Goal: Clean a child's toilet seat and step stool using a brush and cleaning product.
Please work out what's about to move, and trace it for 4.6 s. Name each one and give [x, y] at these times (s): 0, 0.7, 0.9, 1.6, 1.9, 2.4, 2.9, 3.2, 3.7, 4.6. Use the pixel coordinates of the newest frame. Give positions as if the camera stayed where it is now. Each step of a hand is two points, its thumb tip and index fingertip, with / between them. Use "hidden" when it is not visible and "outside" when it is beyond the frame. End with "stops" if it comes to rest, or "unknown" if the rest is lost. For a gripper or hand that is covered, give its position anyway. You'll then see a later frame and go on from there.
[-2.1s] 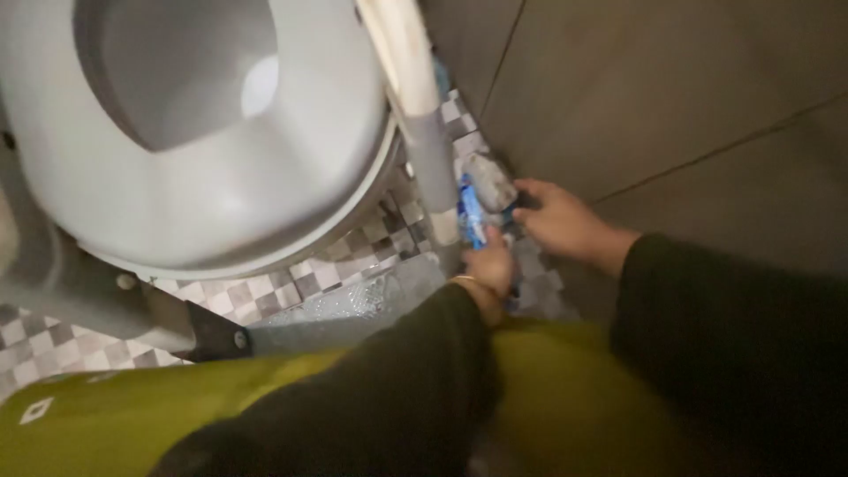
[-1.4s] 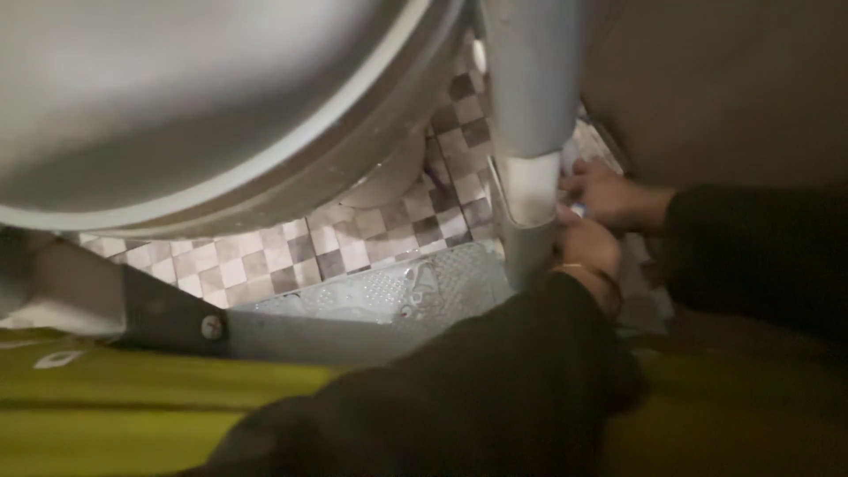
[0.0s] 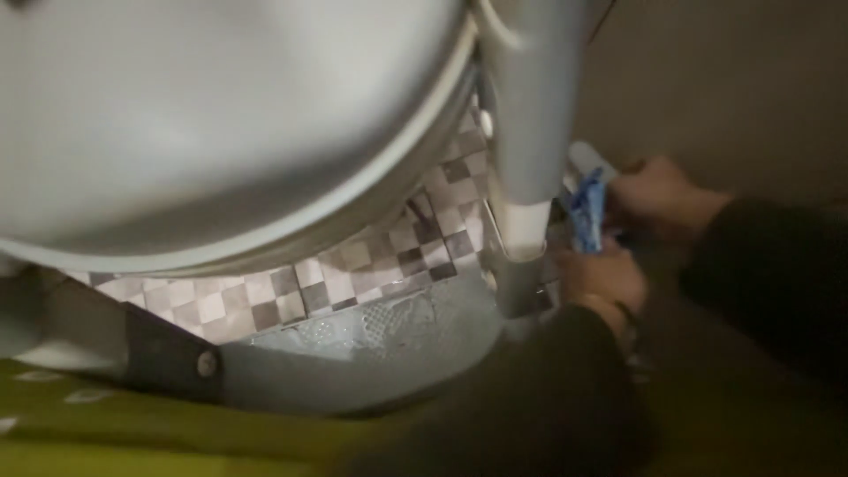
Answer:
blue cleaning product sachet: [588, 215] outside outside hidden hidden hidden hidden hidden hidden hidden
grey and white scrub brush: [591, 170] outside outside hidden hidden hidden hidden hidden hidden hidden
left hand: [600, 225]/[588, 247] outside outside unknown
right hand: [596, 195]/[604, 212] outside unknown

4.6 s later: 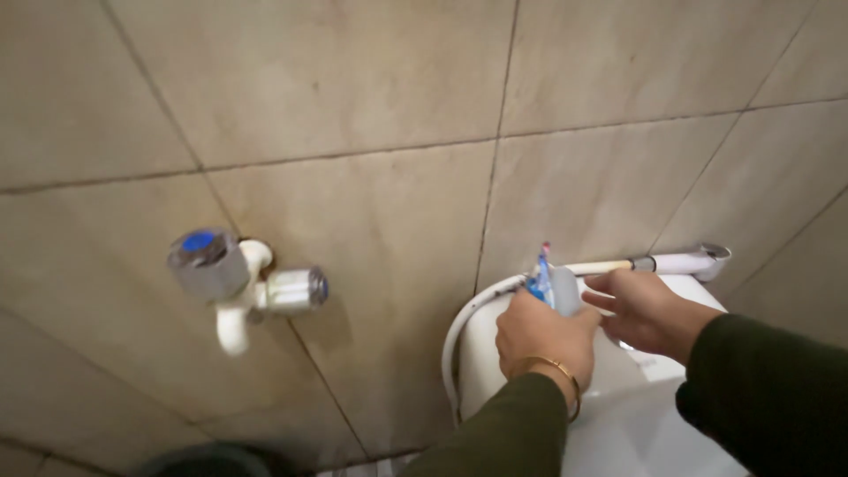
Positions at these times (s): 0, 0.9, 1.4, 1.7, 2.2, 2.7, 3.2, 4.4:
blue cleaning product sachet: [541, 281] [607, 316] [569, 291] [521, 310] outside outside outside hidden
grey and white scrub brush: [564, 294] [621, 347] [621, 357] [623, 323] [625, 269] stops
white bidet sprayer with hose: [682, 262] [670, 280] [678, 240] [659, 253] outside outside hidden hidden
left hand: [586, 308]/[547, 307] [634, 385]/[585, 327] [621, 350]/[556, 302] [587, 361]/[517, 314] outside outside outside unknown
right hand: [594, 287]/[586, 284] [660, 253]/[633, 288] [631, 245]/[627, 258] [632, 250]/[623, 258] outside outside unknown

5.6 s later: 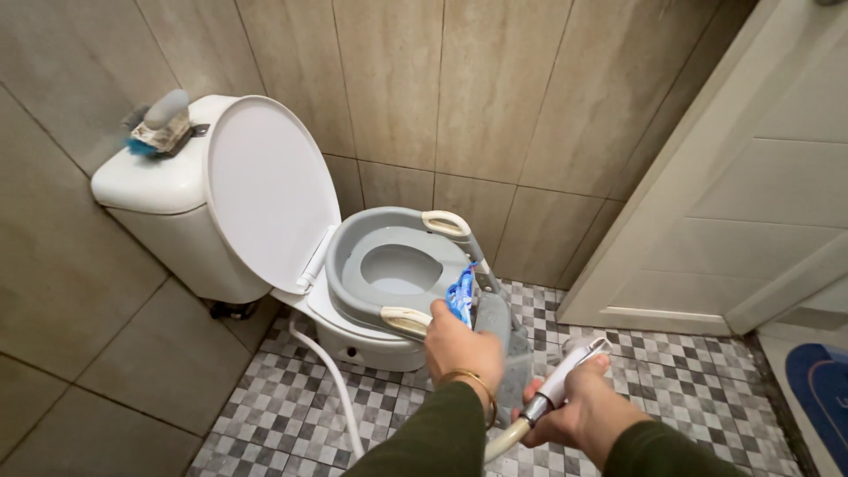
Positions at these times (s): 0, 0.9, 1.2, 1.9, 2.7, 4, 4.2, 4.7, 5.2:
blue cleaning product sachet: [461, 297] [308, 300] [318, 285] [369, 270] [375, 293] [322, 299] [222, 264] [51, 143] [122, 114]
grey and white scrub brush: [160, 126] [160, 126] [160, 126] [160, 126] [160, 126] [160, 126] [160, 126] [160, 126] [255, 168]
white bidet sprayer with hose: [562, 374] [395, 257] [424, 223] [485, 257] [532, 323] [441, 272] [317, 203] [141, 87] [150, 73]
left hand: [478, 331]/[449, 308] [349, 321]/[307, 321] [353, 313]/[312, 305] [401, 301]/[364, 290] [406, 323]/[369, 312] [349, 324]/[312, 316] [253, 280]/[237, 286] [74, 160]/[48, 158] [134, 136]/[126, 134]
right hand: [599, 349]/[543, 374] [418, 220]/[378, 273] [452, 191]/[406, 235] [515, 228]/[466, 272] [530, 297]/[491, 343] [395, 266]/[414, 281] [284, 225]/[287, 227] [92, 94]/[95, 109] [236, 142]/[252, 147]

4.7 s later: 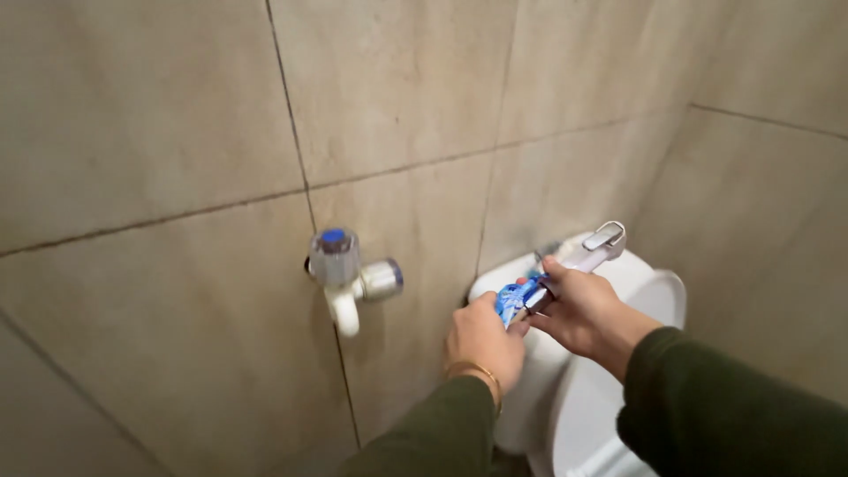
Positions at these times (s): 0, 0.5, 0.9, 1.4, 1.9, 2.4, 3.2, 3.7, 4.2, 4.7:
blue cleaning product sachet: [514, 301] [548, 273] [573, 317] [598, 329] [694, 343] outside outside outside outside outside
grey and white scrub brush: [547, 254] [592, 342] [647, 331] [681, 316] [800, 364] outside outside outside outside outside
white bidet sprayer with hose: [580, 260] [589, 246] [598, 295] [614, 306] [621, 250] [621, 250] [621, 250] [621, 250] hidden hidden
left hand: [523, 327]/[500, 309] [545, 295]/[539, 289] [578, 338]/[566, 334] [622, 336]/[588, 337] [689, 358]/[683, 351] outside outside outside outside outside
right hand: [551, 259]/[541, 268] [599, 317]/[612, 330] [641, 301]/[647, 309] [694, 282]/[688, 297] [817, 326]/[819, 332] outside outside outside outside outside

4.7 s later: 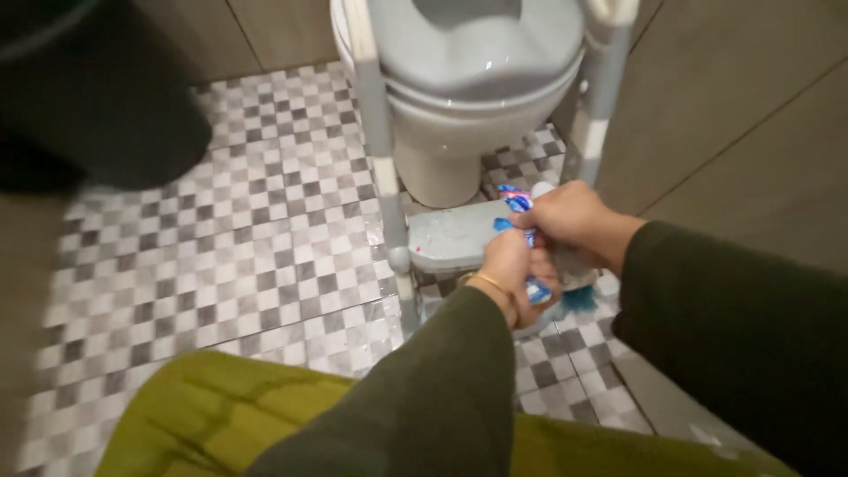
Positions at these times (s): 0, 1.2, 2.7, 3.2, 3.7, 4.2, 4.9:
blue cleaning product sachet: [522, 236] [425, 251] [391, 212] [377, 212] [379, 211] [394, 214] [378, 212]
grey and white scrub brush: [566, 249] [550, 237] [460, 223] [504, 216] [459, 211] [469, 198] [460, 232]
left hand: [526, 220]/[527, 242] [455, 253]/[445, 266] [416, 232]/[388, 228] [413, 235]/[381, 231] [410, 237]/[383, 235] [421, 238]/[395, 229] [416, 235]/[387, 230]
right hand: [512, 221]/[530, 231] [537, 219]/[552, 185] [439, 228]/[454, 209] [474, 193]/[495, 189] [472, 167]/[464, 192] [485, 156]/[481, 173] [441, 219]/[473, 228]

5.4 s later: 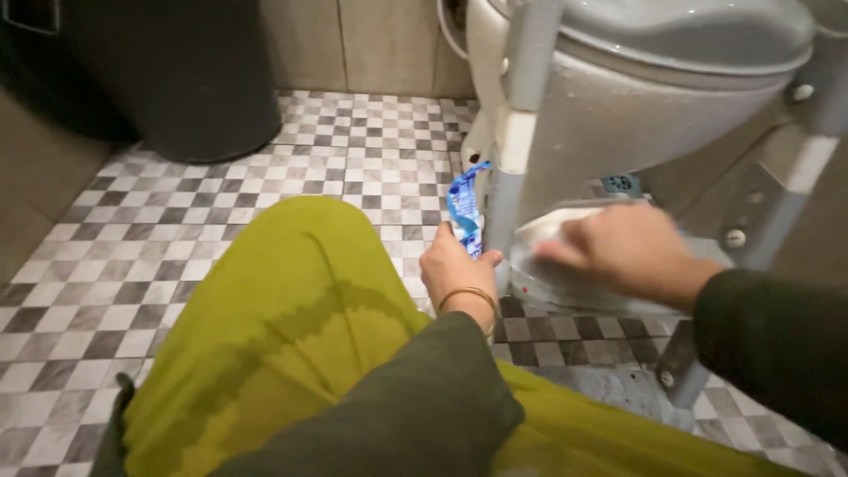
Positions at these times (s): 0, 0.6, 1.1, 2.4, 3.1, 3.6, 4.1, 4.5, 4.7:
blue cleaning product sachet: [465, 212] [446, 211] [460, 207] [466, 213] [462, 210] [480, 215] [489, 213] [475, 219] [468, 220]
grey and white scrub brush: [567, 238] [545, 249] [550, 237] [673, 239] [639, 254] [712, 280] [748, 296] [766, 304] [706, 267]
left hand: [492, 254]/[448, 231] [478, 250]/[441, 233] [496, 253]/[457, 236] [490, 254]/[452, 241] [500, 251]/[459, 239] [508, 252]/[468, 239] [513, 257]/[472, 242] [513, 255]/[469, 241] [505, 257]/[466, 245]
right hand: [539, 252]/[581, 260] [547, 183]/[553, 218] [584, 179]/[581, 218] [665, 219]/[687, 237] [666, 247]/[674, 275] [714, 263]/[723, 298] unknown

